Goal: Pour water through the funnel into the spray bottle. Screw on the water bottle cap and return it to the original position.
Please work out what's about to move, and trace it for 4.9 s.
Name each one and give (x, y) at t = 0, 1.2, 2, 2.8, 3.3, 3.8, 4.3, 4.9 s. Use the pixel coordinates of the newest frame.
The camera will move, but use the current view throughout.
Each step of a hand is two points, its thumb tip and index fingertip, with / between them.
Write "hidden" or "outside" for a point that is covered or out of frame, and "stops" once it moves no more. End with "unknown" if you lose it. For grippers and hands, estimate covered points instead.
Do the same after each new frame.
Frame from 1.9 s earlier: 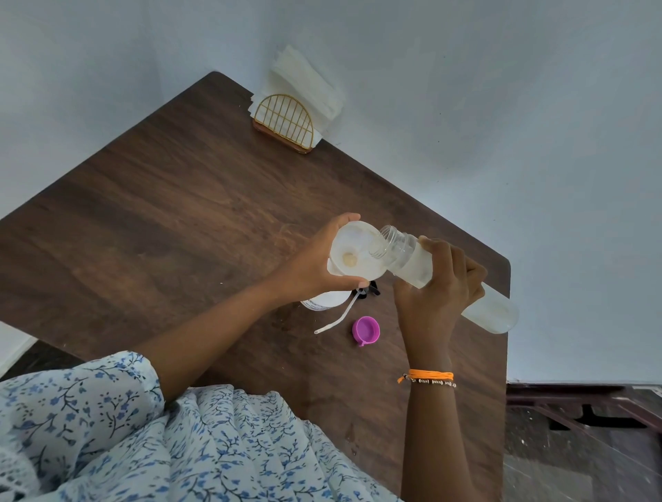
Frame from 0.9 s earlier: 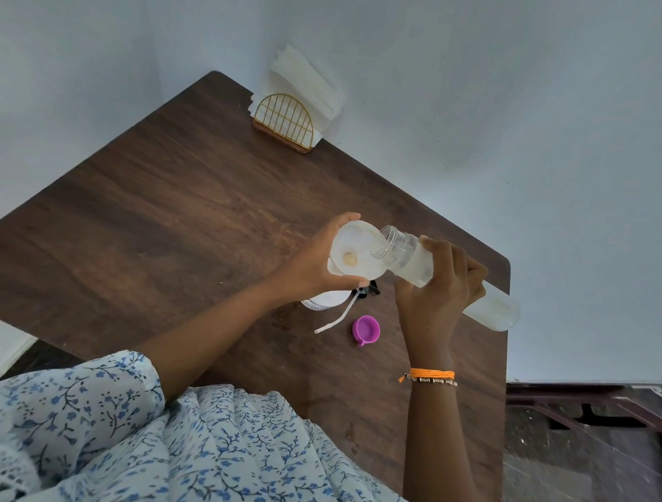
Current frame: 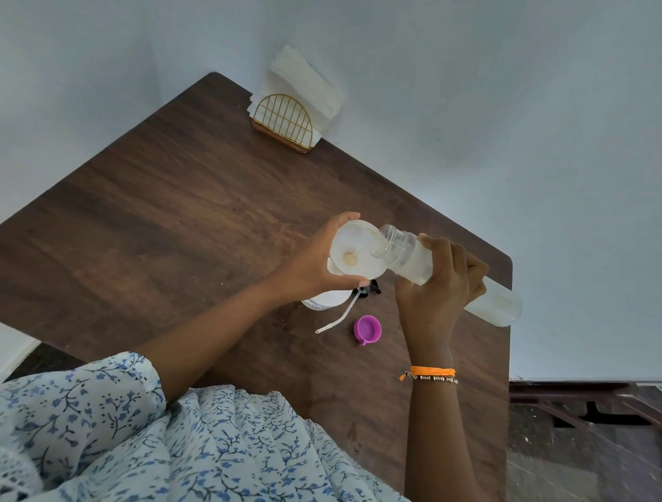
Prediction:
clear plastic water bottle: (447, 276) (448, 230) (500, 114) (478, 115) (483, 115) (502, 102) (532, 73) (547, 71)
purple bottle cap: (367, 329) (367, 329) (367, 329) (368, 329) (411, 286) outside outside outside
left hand: (367, 282)/(359, 215) (374, 261)/(366, 210) (459, 181)/(453, 130) (452, 175)/(444, 127) (458, 177)/(450, 129) (473, 168)/(463, 106) (493, 152)/(491, 70) (502, 146)/(505, 61)
right hand: (397, 262)/(421, 238) (437, 226)/(469, 212) (509, 84)/(554, 63) (358, 323)/(373, 310) (393, 287)/(409, 268) outside outside outside

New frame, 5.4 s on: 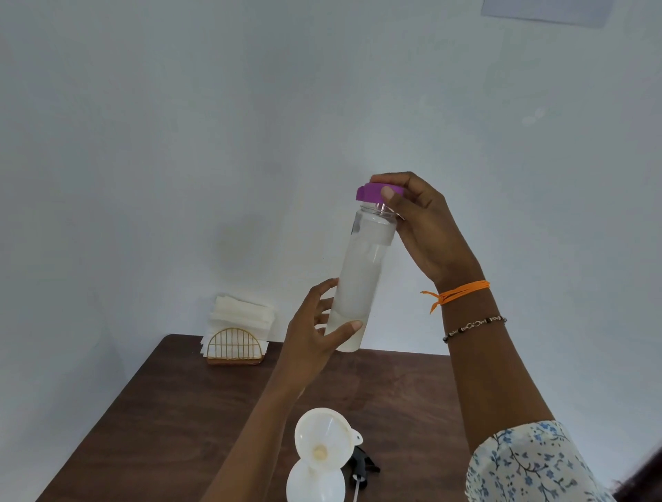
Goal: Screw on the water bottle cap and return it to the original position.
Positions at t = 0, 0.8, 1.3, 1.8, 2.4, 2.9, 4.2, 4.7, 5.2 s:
clear plastic water bottle: (362, 273) (355, 273) (358, 262) (351, 268) (349, 270) (347, 266) (346, 278) (350, 275) (340, 266)
purple bottle cap: (381, 194) (377, 190) (380, 176) (368, 184) (358, 187) (354, 170) (360, 196) (361, 191) (352, 194)
left hand: (363, 319)/(339, 280) (356, 317)/(331, 279) (356, 307)/(332, 277) (349, 312)/(326, 280) (342, 313)/(326, 283) (330, 314)/(343, 298) (338, 315)/(323, 283) (352, 317)/(347, 298) (353, 306)/(321, 279)
right hand: (382, 193)/(374, 183) (369, 183)/(368, 180) (358, 174)/(371, 165) (358, 185)/(374, 178) (354, 178)/(371, 180) (379, 161)/(351, 153) (347, 188)/(343, 189) (360, 182)/(347, 178) (347, 177)/(344, 186)

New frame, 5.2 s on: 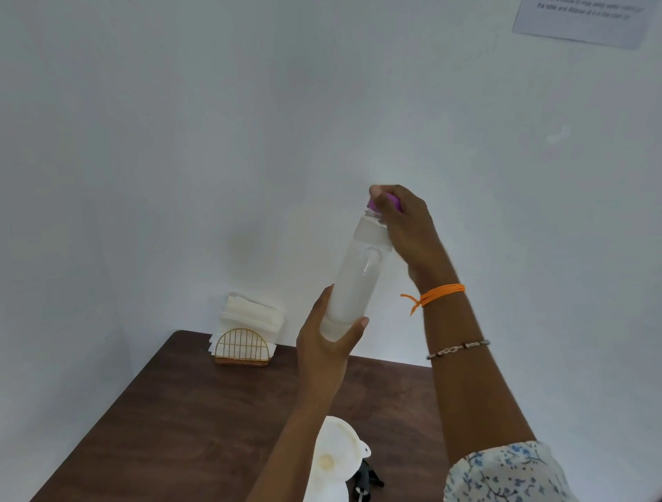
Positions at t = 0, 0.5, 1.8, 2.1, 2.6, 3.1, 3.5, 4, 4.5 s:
clear plastic water bottle: (359, 274) (366, 281) (354, 267) (357, 264) (356, 266) (359, 266) (360, 268) (354, 269) (376, 280)
purple bottle cap: (385, 204) (386, 195) (373, 184) (377, 182) (376, 185) (380, 189) (386, 191) (378, 191) (401, 188)
left hand: (370, 315)/(339, 285) (373, 318)/(360, 297) (365, 310)/(343, 279) (366, 307)/(345, 276) (365, 308)/(341, 278) (369, 305)/(342, 275) (371, 307)/(344, 275) (365, 308)/(340, 275) (369, 316)/(379, 306)
right hand: (373, 186)/(368, 194) (388, 184)/(372, 178) (391, 176)/(377, 164) (399, 168)/(384, 161) (401, 172)/(383, 166) (393, 184)/(392, 162) (403, 171)/(393, 158) (395, 184)/(395, 165) (390, 184)/(377, 156)

